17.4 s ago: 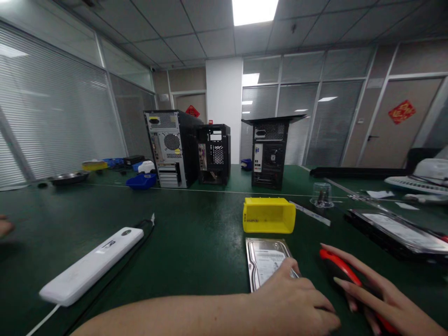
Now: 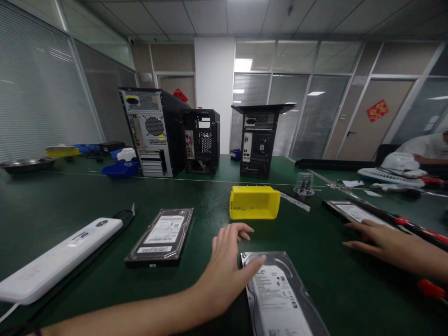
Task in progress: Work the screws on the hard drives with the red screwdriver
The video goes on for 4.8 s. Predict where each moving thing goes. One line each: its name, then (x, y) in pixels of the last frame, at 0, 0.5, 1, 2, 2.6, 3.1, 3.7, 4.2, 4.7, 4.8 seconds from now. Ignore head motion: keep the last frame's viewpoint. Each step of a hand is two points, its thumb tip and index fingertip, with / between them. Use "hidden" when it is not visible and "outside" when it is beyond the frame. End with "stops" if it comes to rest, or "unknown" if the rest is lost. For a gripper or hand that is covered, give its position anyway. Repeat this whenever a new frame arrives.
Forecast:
red and black screwdriver: (434, 290) (434, 290) (358, 187) (268, 192) (257, 191) (254, 193) (249, 192) (255, 188) stops
left hand: (261, 259)/(252, 237) (256, 267)/(248, 258) (250, 266)/(254, 256) (241, 254)/(252, 253) (240, 256)/(251, 254) (240, 256)/(252, 253) (241, 256)/(249, 254) stops
right hand: (348, 241)/(346, 227) (364, 243)/(360, 232) (355, 149)/(336, 143) (274, 181)/(269, 162) (254, 184)/(250, 159) (238, 186)/(247, 168) (239, 174)/(237, 165) (245, 168)/(244, 162) (245, 169)/(250, 167) (250, 165)/(246, 162)

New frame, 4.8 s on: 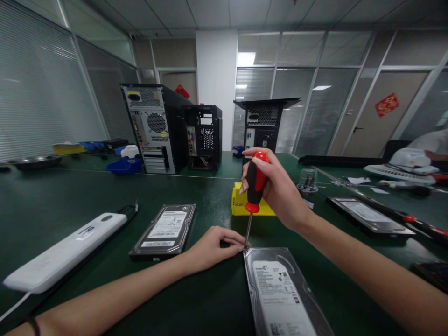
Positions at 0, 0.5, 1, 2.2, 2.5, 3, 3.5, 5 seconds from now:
red and black screwdriver: (256, 183) (252, 184) (251, 182) (245, 184) (248, 185) (250, 184) (253, 185) (257, 182)
right hand: (252, 160)/(248, 157) (247, 160)/(244, 158) (247, 159)/(243, 160) (247, 160)/(232, 160) (239, 170)/(244, 164) (254, 157)/(243, 158) (256, 154)/(243, 164) (249, 158)/(254, 163)

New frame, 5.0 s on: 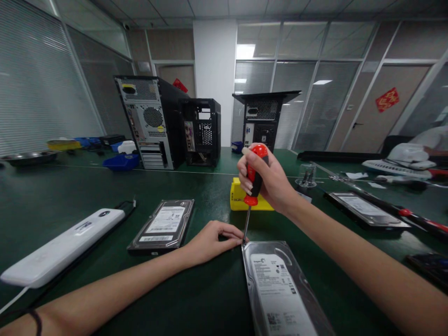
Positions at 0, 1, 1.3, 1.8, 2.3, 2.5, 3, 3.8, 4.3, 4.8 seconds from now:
right hand: (247, 151)/(252, 156) (253, 145)/(242, 153) (245, 155)/(246, 157) (243, 159)/(236, 154) (235, 163)/(244, 159) (246, 149)/(241, 155) (245, 150)/(252, 156) (252, 145)/(241, 152) (235, 162)/(246, 159) (245, 150)/(249, 155)

